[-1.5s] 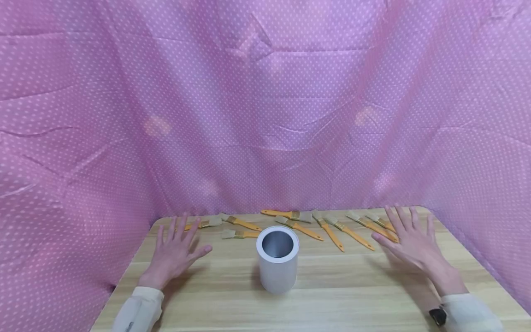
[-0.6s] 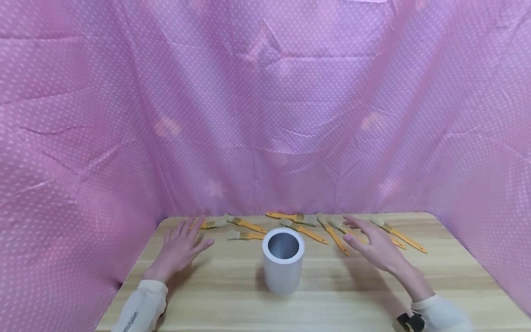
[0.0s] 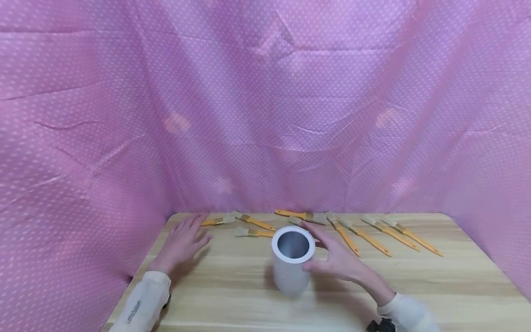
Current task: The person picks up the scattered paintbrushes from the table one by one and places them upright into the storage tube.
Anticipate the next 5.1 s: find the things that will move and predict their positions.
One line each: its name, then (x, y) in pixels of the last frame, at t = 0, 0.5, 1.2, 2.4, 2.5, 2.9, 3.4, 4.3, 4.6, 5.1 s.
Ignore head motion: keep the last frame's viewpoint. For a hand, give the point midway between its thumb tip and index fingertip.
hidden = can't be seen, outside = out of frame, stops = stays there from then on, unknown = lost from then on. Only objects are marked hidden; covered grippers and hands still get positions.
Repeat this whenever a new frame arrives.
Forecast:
orange-handled paintbrush: (214, 222) (214, 222) (214, 223) (221, 220) (225, 219) (232, 208) (249, 203) (280, 217) (283, 230) (293, 256)
orange-handled paintbrush: (256, 221) (256, 221) (256, 221) (264, 220) (266, 217) (273, 226) stops
left hand: (206, 223) (197, 222) (205, 225) (213, 227) (217, 225) (226, 217) (243, 214) (279, 227) (280, 230) (260, 213)

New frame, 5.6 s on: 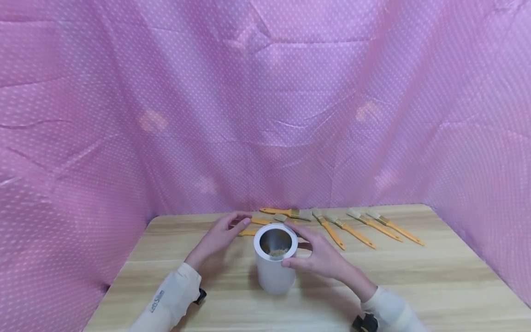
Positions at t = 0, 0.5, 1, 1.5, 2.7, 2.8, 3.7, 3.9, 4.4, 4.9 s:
orange-handled paintbrush: (397, 228) (397, 228) (397, 228) (397, 228) (400, 234) (402, 234) (357, 213) (336, 209) (299, 204) (290, 220)
left hand: (248, 219) (265, 239) (266, 239) (266, 239) (267, 240) (267, 239) (267, 238) (269, 237) (271, 232) (270, 231)
right hand: (281, 241) (283, 241) (314, 236) (371, 220) (394, 232) (395, 232) (354, 213) (335, 209) (298, 203) (290, 220)

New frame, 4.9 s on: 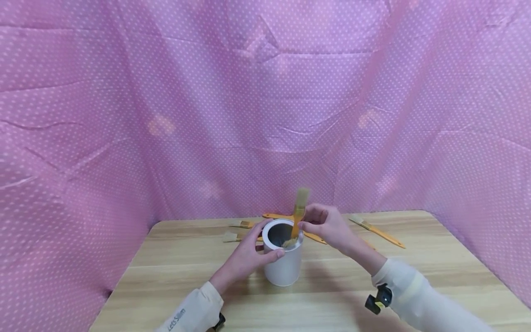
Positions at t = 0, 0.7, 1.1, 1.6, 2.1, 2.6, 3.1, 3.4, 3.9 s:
orange-handled paintbrush: (377, 231) (377, 231) (377, 231) (377, 231) (377, 231) (377, 231) (374, 232) (375, 232) (366, 227)
right hand: (295, 223) (306, 221) (334, 215) (362, 212) (379, 229) (371, 230) (369, 232) (370, 231) (362, 224)

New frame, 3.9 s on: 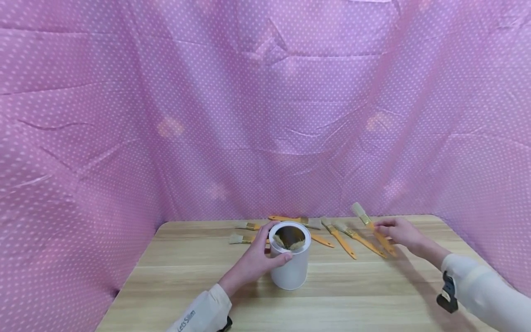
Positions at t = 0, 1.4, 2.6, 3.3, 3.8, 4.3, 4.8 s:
orange-handled paintbrush: (374, 230) (297, 209) hidden hidden hidden hidden hidden
right hand: (370, 227) (297, 215) (306, 228) (345, 233) (358, 240) (356, 242) (352, 236)

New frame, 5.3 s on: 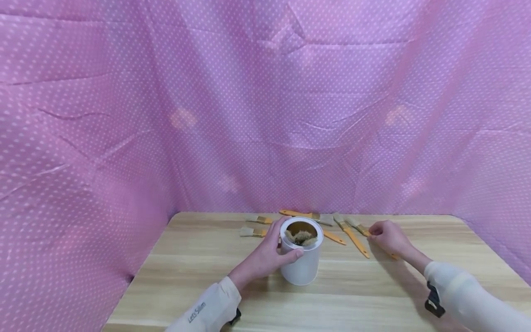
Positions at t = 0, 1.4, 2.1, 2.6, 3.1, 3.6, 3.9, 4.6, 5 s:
orange-handled paintbrush: (372, 237) (353, 212) (322, 201) (312, 216) (300, 217) (296, 232) hidden hidden hidden
right hand: (365, 235) (349, 211) (319, 202) (308, 221) (298, 220) (313, 217) (328, 217) (349, 231) (346, 239)

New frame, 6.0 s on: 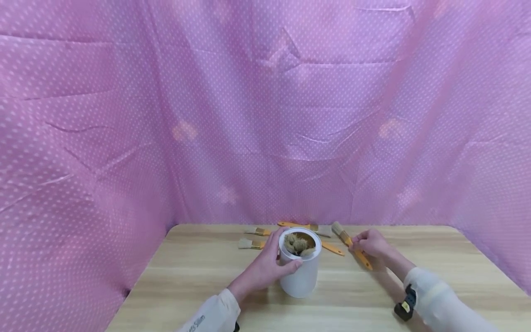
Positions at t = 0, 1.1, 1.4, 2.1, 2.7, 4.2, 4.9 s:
orange-handled paintbrush: (352, 245) (338, 233) (331, 226) (322, 207) (312, 221) hidden hidden
right hand: (348, 246) (335, 235) (328, 228) (318, 212) (309, 226) (324, 236) (317, 245)

